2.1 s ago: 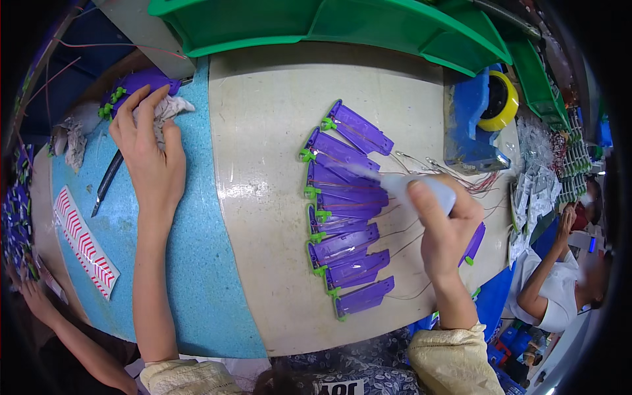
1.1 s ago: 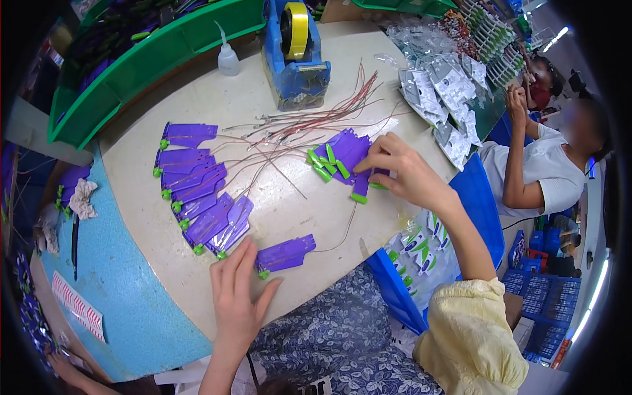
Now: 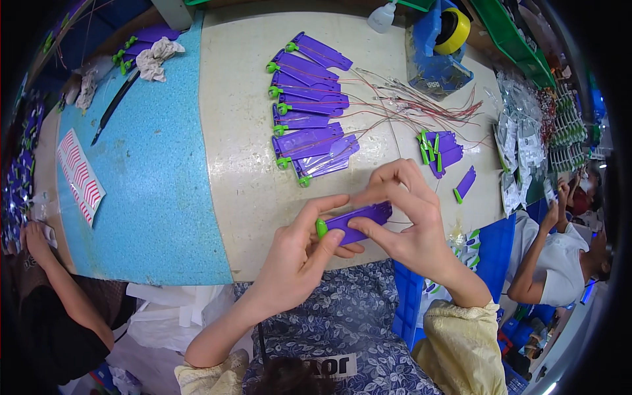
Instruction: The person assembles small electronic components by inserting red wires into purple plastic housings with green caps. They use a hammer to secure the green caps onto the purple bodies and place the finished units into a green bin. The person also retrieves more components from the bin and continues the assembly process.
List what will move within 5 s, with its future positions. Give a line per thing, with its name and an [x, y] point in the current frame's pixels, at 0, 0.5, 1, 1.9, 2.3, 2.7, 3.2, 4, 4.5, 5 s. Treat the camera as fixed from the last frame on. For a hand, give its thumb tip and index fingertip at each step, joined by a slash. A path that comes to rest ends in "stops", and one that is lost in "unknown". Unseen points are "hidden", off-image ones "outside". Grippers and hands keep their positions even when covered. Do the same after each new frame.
purple housing with red wire: [354, 221] [354, 213] [346, 226] [312, 196] [330, 236] [309, 223] [302, 223] [346, 209] [347, 218] [327, 225]
purple housing with red wire: [328, 160] [328, 160] [328, 160] [328, 160] [328, 160] [326, 181] [333, 196] [359, 218] [353, 221] [327, 218]
purple cover with green cap: [354, 224] [355, 213] [343, 226] [304, 198] [326, 237] [310, 224] [304, 223] [346, 209] hidden hidden
purple cover with green cap: hidden hidden hidden [444, 159] [382, 169] [326, 180] [333, 196] [359, 218] [353, 221] [325, 219]
left hand: [343, 239]/[343, 201] [338, 222]/[333, 211] [351, 220]/[350, 224] [305, 207]/[300, 201] [313, 252]/[319, 234] [291, 242]/[290, 234] [293, 237]/[291, 230] [353, 228]/[347, 207] [349, 225]/[353, 210] [334, 219]/[333, 218]
right hand: [358, 208]/[360, 186] [371, 217]/[371, 202] [393, 246]/[390, 239] [455, 170]/[459, 151] [395, 166]/[393, 154] [330, 177]/[324, 166] [332, 203]/[330, 177] [353, 226]/[373, 211] [375, 220]/[377, 197] [414, 227]/[414, 216]

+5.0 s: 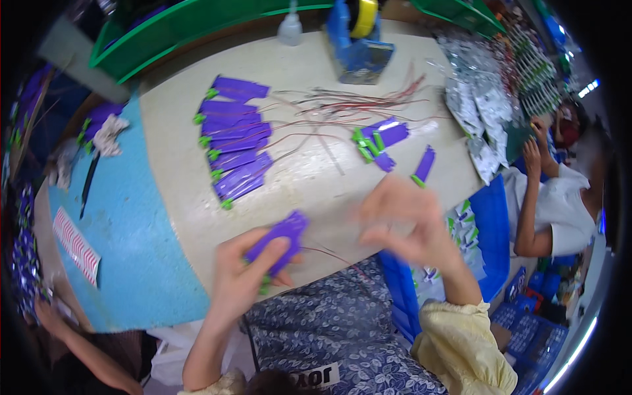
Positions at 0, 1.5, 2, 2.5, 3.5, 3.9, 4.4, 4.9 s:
purple housing with red wire: [242, 179] [270, 217] [264, 232] [218, 170] hidden hidden hidden hidden
purple housing with red wire: [233, 160] [233, 160] [233, 160] [233, 160] [253, 209] [263, 224] [276, 229] [263, 246]
purple cover with green cap: [424, 166] [276, 216] [265, 232] [215, 170] hidden hidden hidden hidden
purple cover with green cap: hidden hidden hidden hidden [254, 208] [265, 223] [278, 229] [264, 246]
bunch of purple green-capped units: [276, 245] [255, 218] [261, 237] [217, 170] [258, 249] [237, 239] [244, 233] [258, 258]
left hand: [283, 242]/[289, 239] [266, 231]/[250, 212] [276, 228]/[277, 231] [220, 176]/[214, 171] [253, 266]/[244, 256] [252, 240]/[238, 216] [264, 239]/[254, 220] [271, 236]/[285, 232]
right hand: [362, 231]/[359, 221] [274, 223]/[283, 199] [318, 223]/[313, 196] [274, 174]/[273, 152] [258, 205]/[252, 191] [260, 235]/[274, 206] [303, 223]/[306, 210] [321, 218]/[319, 210]

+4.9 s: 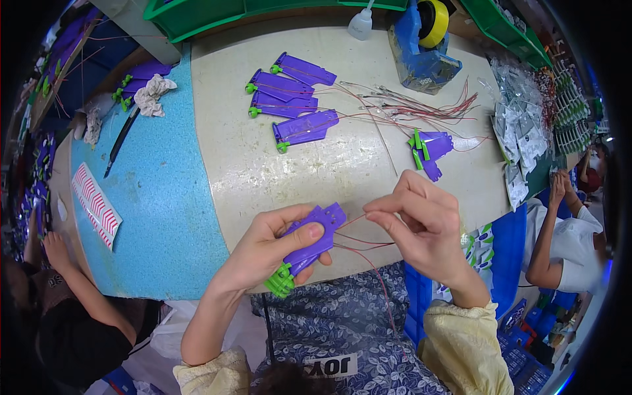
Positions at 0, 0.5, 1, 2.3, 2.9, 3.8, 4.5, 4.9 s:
purple housing with red wire: [311, 234] [294, 221] [272, 229] hidden hidden hidden hidden hidden
purple housing with red wire: [305, 128] [305, 128] [305, 128] [330, 206] [313, 219] [301, 226] [234, 103] [264, 218]
purple cover with green cap: [311, 234] [294, 221] [274, 228] hidden hidden hidden hidden hidden
purple cover with green cap: [437, 147] [437, 147] [436, 146] [326, 205] [314, 219] [302, 226] [232, 100] [267, 217]
bunch of purple green-capped units: [303, 245] [291, 228] [272, 230] [308, 211] [304, 229] [293, 239] [232, 103] [260, 220]
left hand: [322, 226]/[331, 223] [307, 205]/[307, 207] [279, 225]/[276, 215] [329, 215]/[313, 190] [326, 208]/[329, 214] [298, 213]/[315, 216] [253, 111]/[243, 112] [275, 216]/[271, 218]
right hand: [374, 215]/[374, 208] [352, 196]/[348, 182] [444, 162]/[443, 145] [334, 214]/[343, 195] [370, 230]/[368, 219] [344, 197]/[350, 197] [299, 150]/[307, 122] [433, 169]/[432, 153]

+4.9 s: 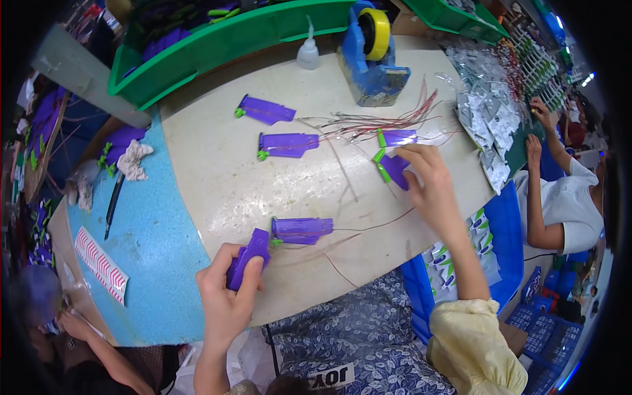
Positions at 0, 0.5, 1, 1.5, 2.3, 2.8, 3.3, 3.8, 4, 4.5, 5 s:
purple housing with red wire: [301, 230] [301, 230] [301, 230] [307, 243] [313, 252] [291, 260] [276, 258] hidden hidden hidden hidden
purple housing with red wire: [287, 145] [287, 145] [287, 145] [287, 145] [287, 145] [287, 145] [281, 164] [288, 189] [288, 194] [288, 194] [289, 217]
purple cover with green cap: [395, 167] [315, 234] [294, 232] [296, 250] [304, 259] [286, 264] [277, 259] hidden hidden hidden hidden
purple cover with green cap: [395, 175] [395, 175] [395, 175] [395, 175] [395, 175] [395, 175] [395, 175] [372, 168] [302, 191] [298, 198] [292, 215]
bunch of purple green-capped units: [247, 262] [303, 311] [260, 277] [260, 270] [277, 266] [283, 273] [273, 260] [257, 227] [255, 260] [235, 229] [218, 289]
left hand: [258, 256]/[256, 258] [305, 314]/[302, 303] [270, 283]/[271, 272] [277, 276]/[267, 252] [297, 270]/[285, 253] [299, 256]/[302, 259] [287, 258]/[282, 246] [284, 233]/[279, 213] [279, 260]/[274, 247] [248, 236]/[242, 224] [274, 275]/[272, 259]
right hand: [402, 178]/[397, 163] [331, 224]/[324, 214] [299, 246]/[289, 222] [297, 255]/[298, 236] [326, 257]/[328, 237] [350, 256]/[342, 243] [326, 182]/[323, 153] [375, 175]/[373, 160] [305, 184]/[298, 176] [288, 202]/[289, 189] [282, 212]/[281, 205]

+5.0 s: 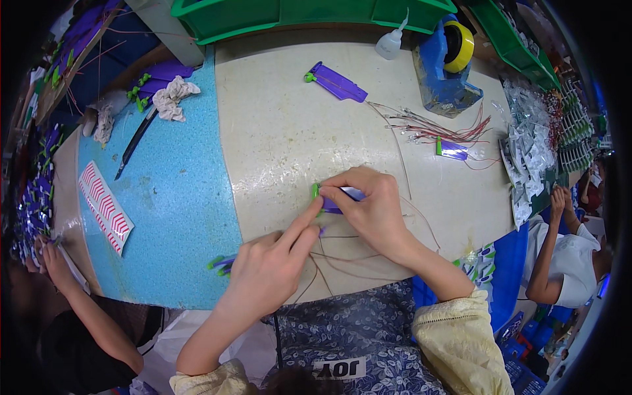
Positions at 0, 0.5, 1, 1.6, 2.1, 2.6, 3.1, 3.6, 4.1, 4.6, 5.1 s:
purple housing with red wire: [338, 199] [352, 223] [357, 229] [328, 228] [285, 226] [298, 243] hidden hidden hidden hidden hidden
purple housing with red wire: [338, 83] [338, 83] [338, 83] [338, 83] [338, 83] [338, 83] [322, 189] [343, 208] [343, 208] [396, 197] [383, 219]
purple cover with green cap: [338, 197] [352, 222] [357, 228] [325, 227] [283, 225] [295, 241] hidden hidden hidden hidden hidden
purple cover with green cap: [452, 150] [452, 150] [452, 150] [452, 150] [452, 150] [452, 150] [449, 149] [437, 171] [359, 210] [399, 197] [388, 219]
bunch of purple green-capped units: [242, 260] [310, 225] [326, 235] [318, 241] [278, 244] [292, 250] [292, 212] [297, 263] [277, 265] [297, 211] [304, 194]
left hand: [307, 256]/[311, 239] [325, 233]/[320, 205] [349, 249]/[343, 223] [337, 222]/[336, 230] [291, 211]/[298, 224] [313, 237]/[311, 246] [311, 222]/[306, 210] [332, 271]/[342, 250] [319, 270]/[324, 256] [344, 226]/[343, 195] [370, 230]/[369, 215]
right hand: [331, 192]/[331, 184] [341, 230]/[362, 202] [376, 230]/[380, 215] [370, 248]/[377, 235] [335, 169]/[345, 145] [343, 173]/[361, 155] [425, 171]/[431, 152] [444, 181]/[444, 164] [359, 211]/[356, 202] [378, 204]/[396, 186] [398, 222]/[403, 206]

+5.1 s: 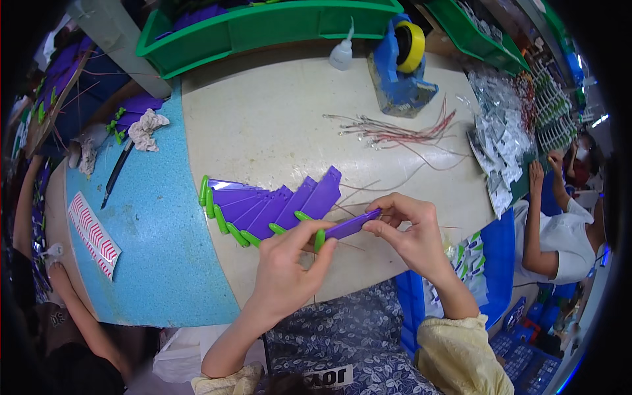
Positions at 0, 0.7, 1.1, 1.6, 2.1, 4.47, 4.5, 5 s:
purple housing with red wire: [350, 226] [337, 244] [323, 244] [318, 193] hidden hidden hidden hidden
purple cover with green cap: [350, 226] [340, 247] [324, 248] [317, 198] hidden hidden hidden hidden
bunch of purple green-capped units: [269, 209] [269, 209] [269, 209] [269, 209] [249, 259] [317, 264] [326, 266] [319, 267]
small hammer with green face: hidden hidden hidden hidden hidden [352, 103] [350, 145] [338, 158]
left hand: [334, 238]/[332, 224] [338, 240]/[343, 237] [339, 246]/[337, 241] [238, 239]/[226, 185] [257, 270]/[238, 246] [298, 258]/[304, 247] [303, 260]/[308, 249] [311, 268]/[303, 249]
right hand: [363, 228]/[367, 212] [406, 217]/[408, 206] [371, 245]/[367, 228] [326, 196]/[312, 168] [278, 256]/[240, 238] [341, 90]/[362, 111] [349, 143]/[370, 154] [336, 175]/[355, 174]

